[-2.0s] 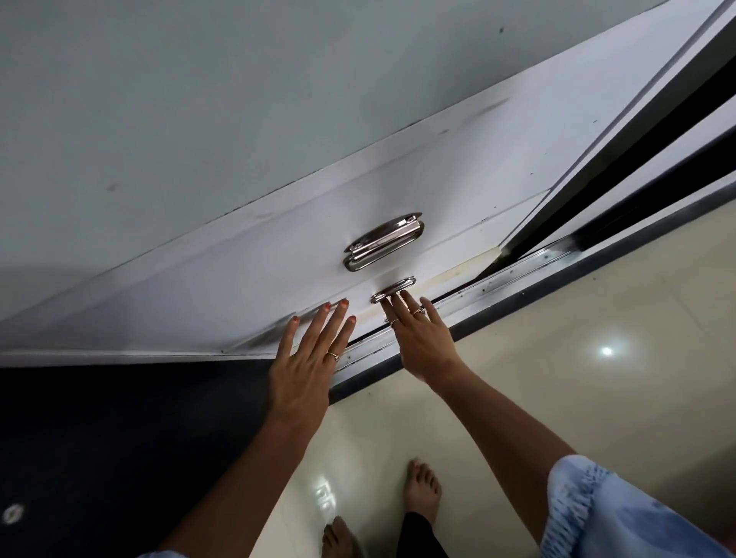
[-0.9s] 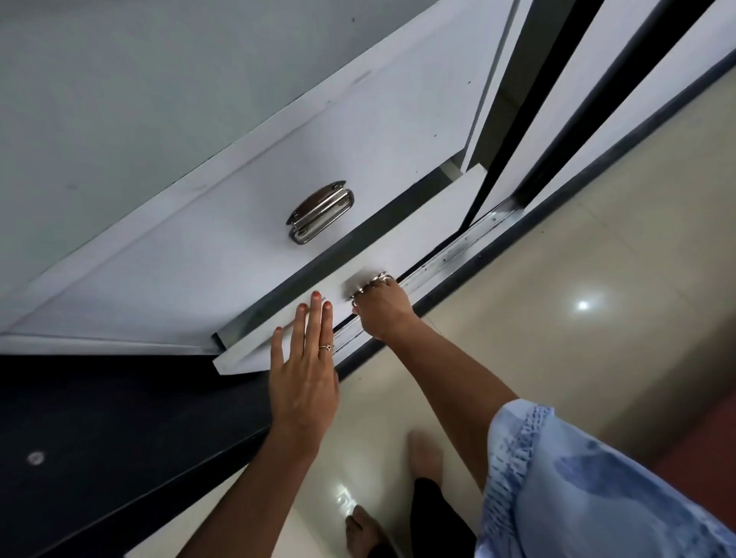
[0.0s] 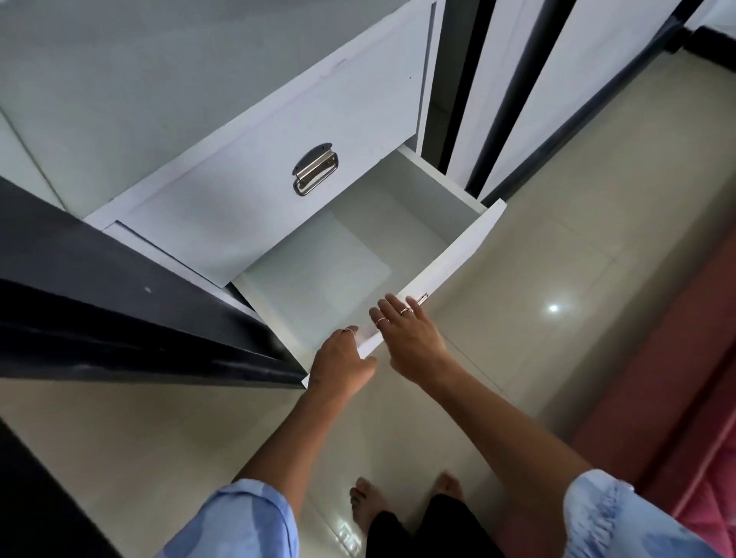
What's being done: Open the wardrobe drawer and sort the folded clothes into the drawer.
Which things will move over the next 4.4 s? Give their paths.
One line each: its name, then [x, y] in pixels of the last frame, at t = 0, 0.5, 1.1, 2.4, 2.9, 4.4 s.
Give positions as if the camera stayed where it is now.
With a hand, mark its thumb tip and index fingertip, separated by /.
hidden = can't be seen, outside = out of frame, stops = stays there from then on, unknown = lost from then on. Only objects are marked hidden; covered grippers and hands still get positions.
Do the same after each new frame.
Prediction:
white drawer with metal handle: [368, 262] [395, 287] [406, 297] stops
left hand: [368, 352]/[352, 321] [417, 413]/[405, 387] [479, 424]/[477, 367] outside outside outside
right hand: [396, 341]/[373, 305] [451, 380]/[427, 358] [519, 423]/[522, 375] outside unknown

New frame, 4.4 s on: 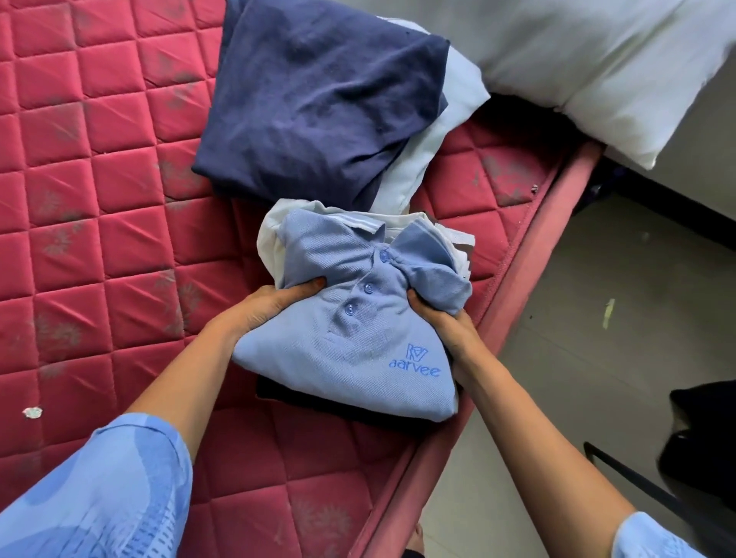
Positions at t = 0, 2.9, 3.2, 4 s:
stack of folded shirts topped by light blue polo: [359, 313] outside outside outside
left hand: [327, 282]/[315, 296] outside outside outside
right hand: [402, 297]/[404, 297] outside outside outside

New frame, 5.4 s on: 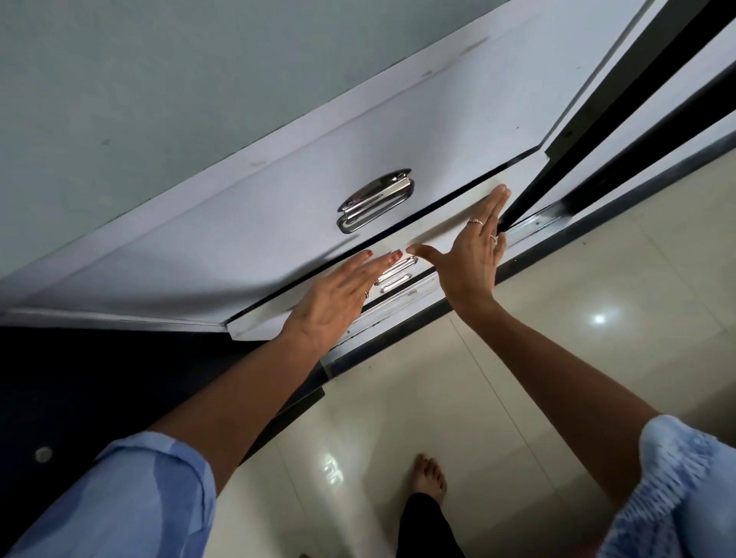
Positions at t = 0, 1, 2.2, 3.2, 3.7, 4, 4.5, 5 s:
white drawer with metal handle: hidden [397, 295] [396, 282] [406, 303] [418, 328] [416, 321] stops
left hand: [344, 291]/[379, 261] [347, 329]/[373, 287] [362, 337]/[369, 296] [383, 403]/[395, 361] [420, 471]/[440, 423] [423, 461]/[442, 418] [474, 447]/[488, 402] [489, 531]/[523, 485]
right hand: [408, 240]/[496, 187] [425, 347]/[421, 308] [390, 320]/[386, 288] [424, 367]/[415, 343] [464, 438]/[455, 406] [475, 449]/[464, 415] [531, 456]/[522, 414] outside/[580, 541]

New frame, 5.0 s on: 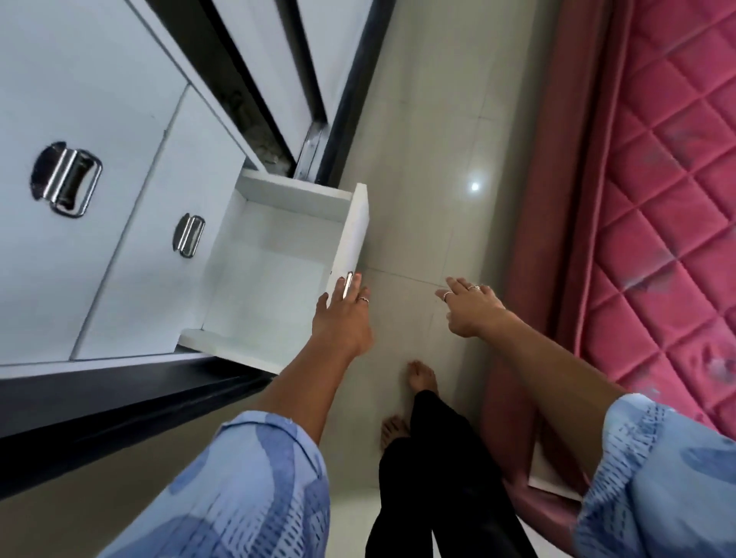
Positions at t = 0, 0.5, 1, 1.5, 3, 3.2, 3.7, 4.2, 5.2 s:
left hand: [362, 320]/[363, 279] [533, 369]/[538, 315] outside outside outside outside outside outside outside
right hand: [453, 311]/[440, 285] [600, 378]/[588, 338] outside unknown

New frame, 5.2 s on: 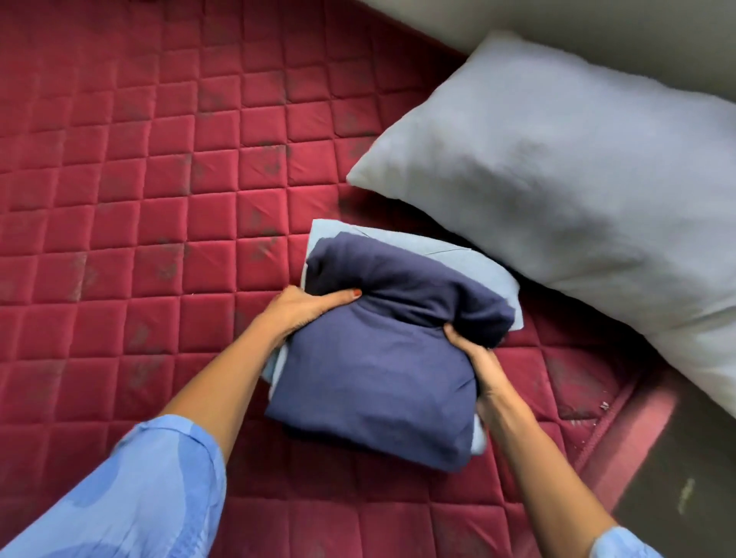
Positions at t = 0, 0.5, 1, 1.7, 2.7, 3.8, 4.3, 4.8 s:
stack of folded pants topped by navy pair: [389, 345] outside outside outside outside outside outside outside
left hand: [359, 289]/[316, 303] outside outside outside unknown
right hand: [443, 328]/[441, 323] outside/[296, 550] outside outside outside outside outside outside

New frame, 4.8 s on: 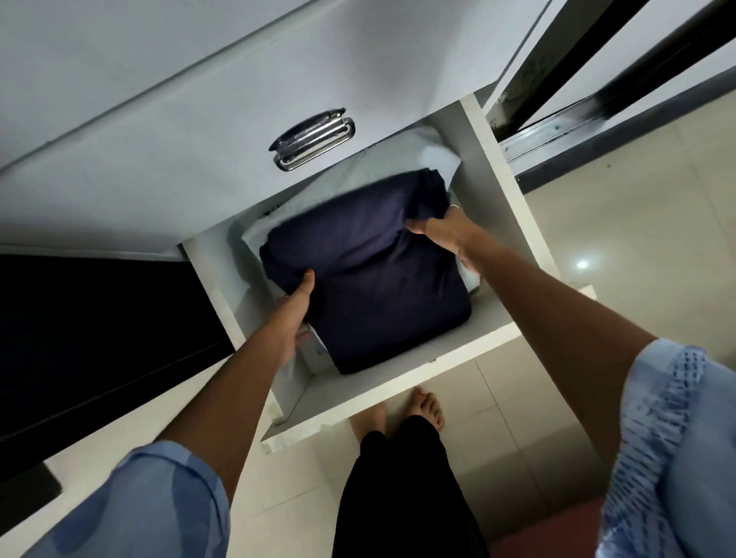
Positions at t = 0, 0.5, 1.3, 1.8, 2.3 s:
white drawer with metal handle: [379, 282] [379, 282] [351, 237] [328, 200] [314, 197]
left hand: [311, 269]/[316, 289] [409, 420]/[417, 348] [315, 312]/[355, 250] [282, 292]/[274, 273] [258, 262]/[245, 255]
right hand: [404, 222]/[423, 211] [414, 386]/[411, 306] [432, 253]/[395, 209] [349, 256]/[381, 198] [337, 218]/[349, 181]

